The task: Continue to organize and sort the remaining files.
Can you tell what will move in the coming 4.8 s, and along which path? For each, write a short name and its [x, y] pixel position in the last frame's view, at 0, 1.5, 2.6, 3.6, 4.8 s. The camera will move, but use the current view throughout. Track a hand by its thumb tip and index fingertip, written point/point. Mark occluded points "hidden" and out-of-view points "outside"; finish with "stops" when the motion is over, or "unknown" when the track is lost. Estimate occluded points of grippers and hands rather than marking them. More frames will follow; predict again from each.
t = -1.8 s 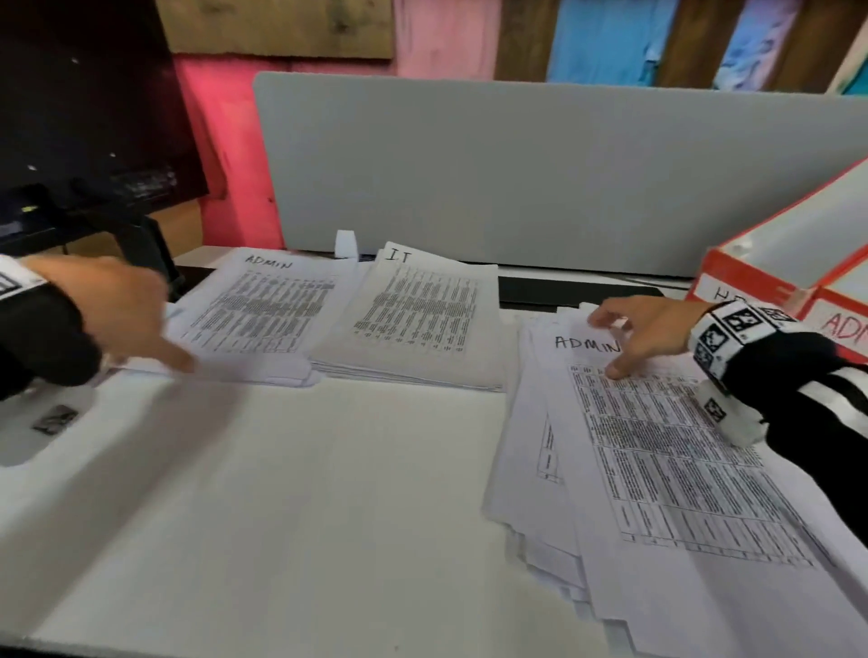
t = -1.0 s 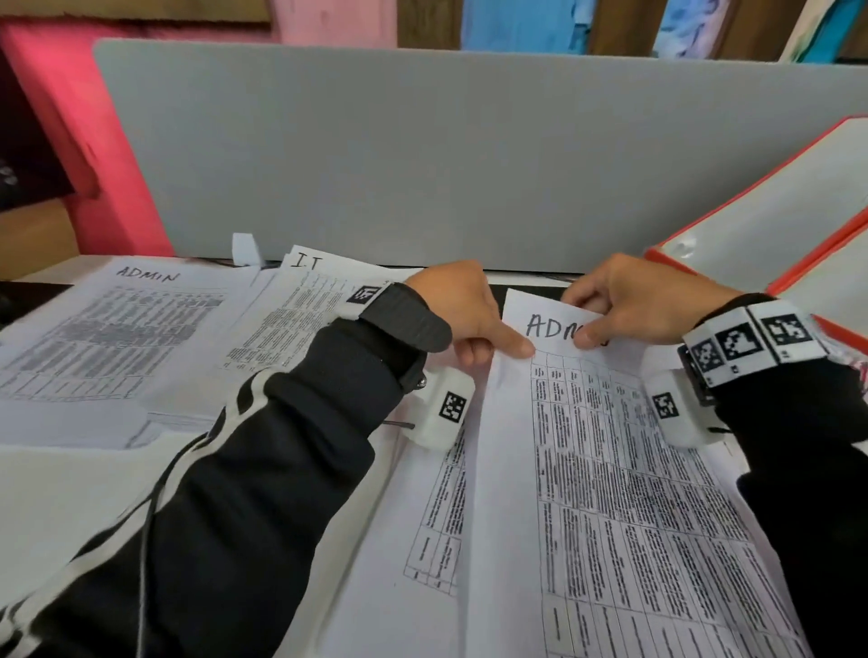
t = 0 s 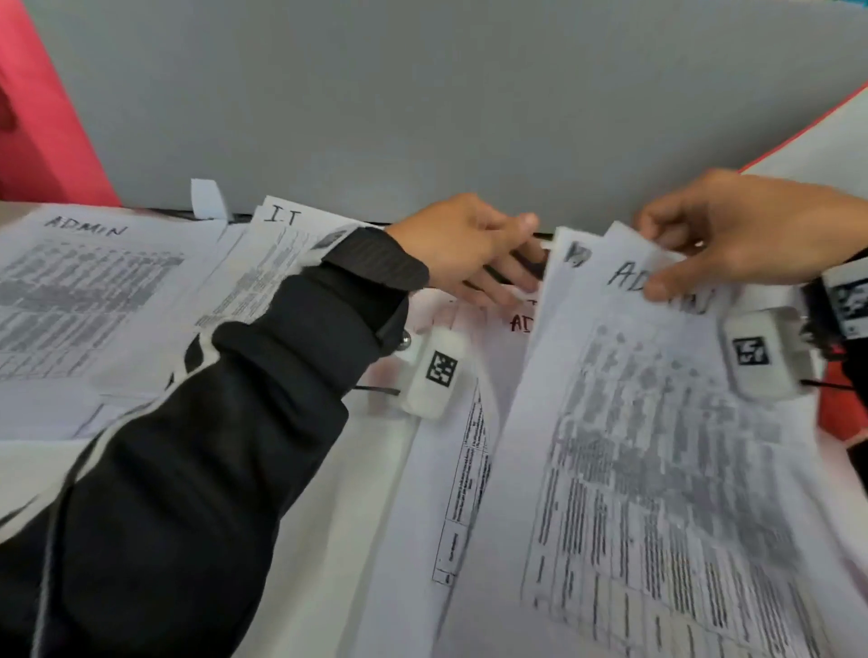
sheaf of printed sheets marked ADMIN: [658, 488] [681, 502] [680, 504] [690, 486] [693, 475]
left hand: [537, 232]/[535, 273] [519, 327]/[506, 300] [487, 300]/[486, 296] [545, 324]/[499, 313] [518, 384]/[498, 335]
right hand: [617, 304]/[632, 274] [646, 321]/[631, 298] [646, 301]/[616, 301] [709, 327]/[674, 286] [761, 317]/[735, 267]

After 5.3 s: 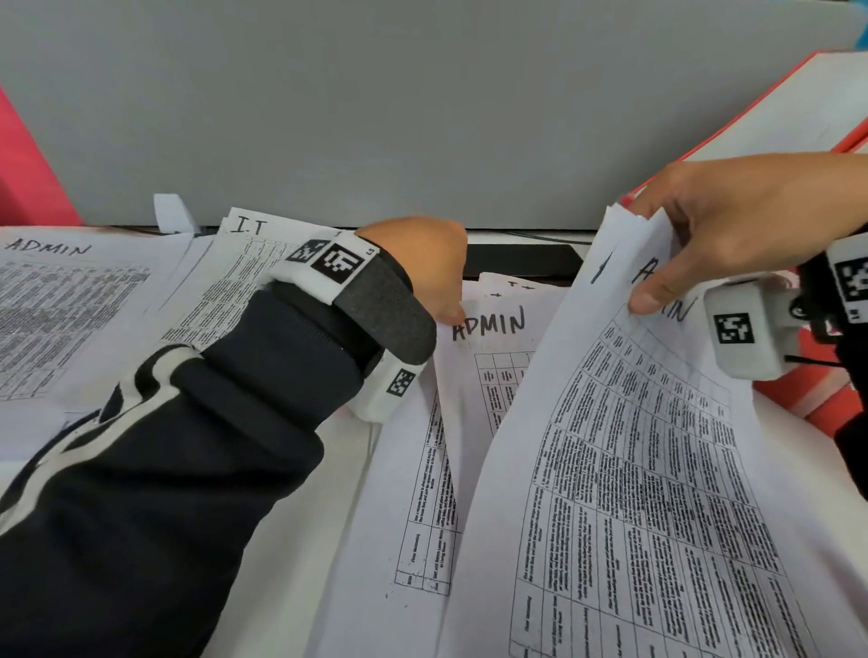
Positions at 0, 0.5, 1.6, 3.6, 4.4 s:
sheaf of printed sheets marked ADMIN: [644, 475] [627, 475] [662, 484] hidden [542, 147]
left hand: [464, 310]/[443, 300] [462, 309]/[444, 289] [473, 376]/[454, 336] unknown
right hand: [629, 316]/[603, 303] [607, 324]/[586, 317] [695, 292]/[638, 225] unknown

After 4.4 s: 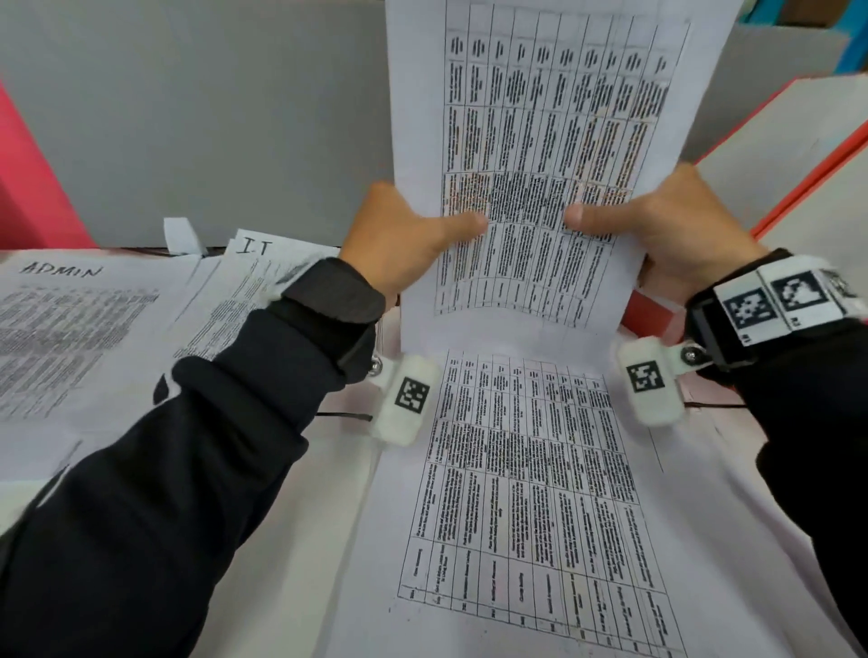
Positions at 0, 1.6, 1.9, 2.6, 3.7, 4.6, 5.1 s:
sheaf of printed sheets marked ADMIN: [532, 176] [10, 355] stops
sheaf of printed sheets marked I.T: [529, 461] [529, 461] [529, 461] [633, 466] [613, 518] [650, 492] [663, 487]
left hand: [498, 210]/[449, 201] outside [148, 288]/[59, 261] [500, 349]/[495, 306] [462, 314]/[469, 297] [489, 269]/[519, 264] [536, 277]/[547, 272]
right hand: [567, 219]/[572, 168] [568, 351]/[558, 332] [560, 377]/[545, 330] [642, 354]/[648, 326] [550, 421]/[534, 364] [615, 314]/[601, 290] [646, 326]/[622, 297]

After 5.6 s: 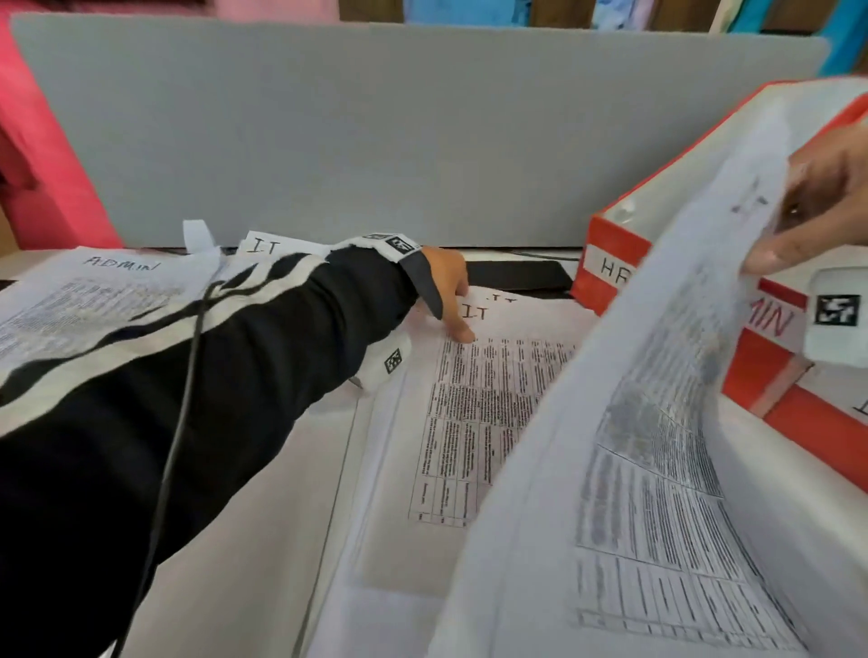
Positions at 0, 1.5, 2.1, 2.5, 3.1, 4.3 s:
sheaf of printed sheets marked I.T: [651, 427] [635, 436] [644, 430] [600, 440] [675, 461] [598, 430]
left hand: [474, 341]/[444, 315] [573, 233]/[578, 244] [461, 292]/[445, 288] [550, 232]/[564, 247] [488, 307]/[488, 290] [508, 248]/[495, 259]
right hand: [743, 295]/[737, 250] [648, 302]/[613, 261] [672, 286]/[630, 270] [616, 303]/[596, 276] [772, 328]/[779, 299] [604, 301]/[597, 281]

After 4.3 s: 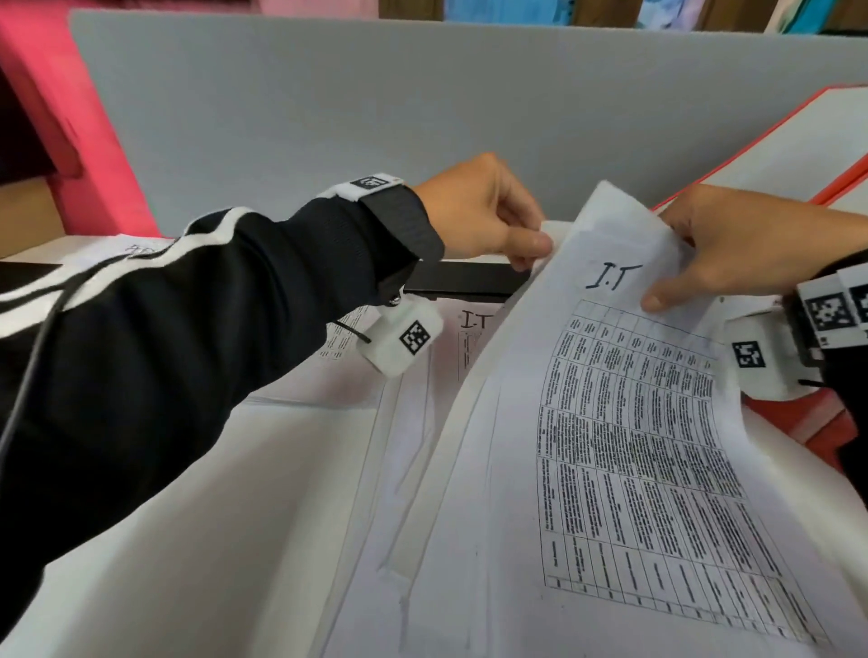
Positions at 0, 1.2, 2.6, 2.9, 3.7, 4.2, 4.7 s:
sheaf of printed sheets marked I.T: [631, 448] [651, 461] hidden [581, 262] [289, 297] [287, 316] [199, 386]
single printed sheet marked IT: hidden hidden [599, 513] [599, 513] [599, 513] [599, 513] [591, 378]
left hand: [542, 253]/[527, 264] [489, 278]/[479, 273] [538, 181]/[503, 181] [546, 247]/[516, 239] [280, 294]/[245, 281] [270, 304]/[246, 286] [409, 254]/[390, 239]
right hand: [640, 312]/[634, 291] [683, 327]/[648, 294] [738, 197]/[748, 128] [709, 261]/[705, 204] [655, 491]/[656, 449] [642, 445]/[699, 445] [707, 307]/[722, 299]

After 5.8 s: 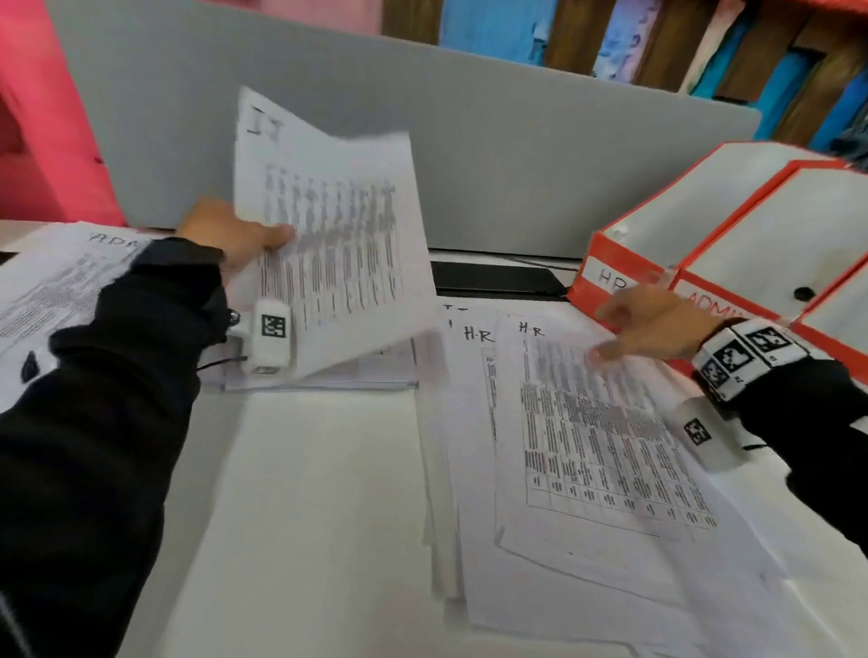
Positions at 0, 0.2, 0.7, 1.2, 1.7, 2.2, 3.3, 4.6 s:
single printed sheet marked IT: [332, 244] [335, 294] [314, 305] [349, 280] stops
sheaf of printed sheets marked HR: [597, 427] [597, 427] [597, 427] [597, 427] [597, 427] [607, 418] [616, 416] [621, 424]
left hand: [300, 231]/[256, 243] [295, 274]/[247, 264] [305, 263]/[295, 266] [383, 265]/[370, 255] [491, 371]/[475, 327] [482, 333]/[473, 312] [479, 284]/[465, 287] [468, 304]/[462, 295]
right hand: [581, 361]/[594, 332] [456, 333]/[446, 307] [332, 374]/[328, 331] [519, 338]/[540, 327] [557, 365]/[539, 324] [547, 315]/[560, 310] [560, 324]/[548, 297] [565, 320]/[566, 313]

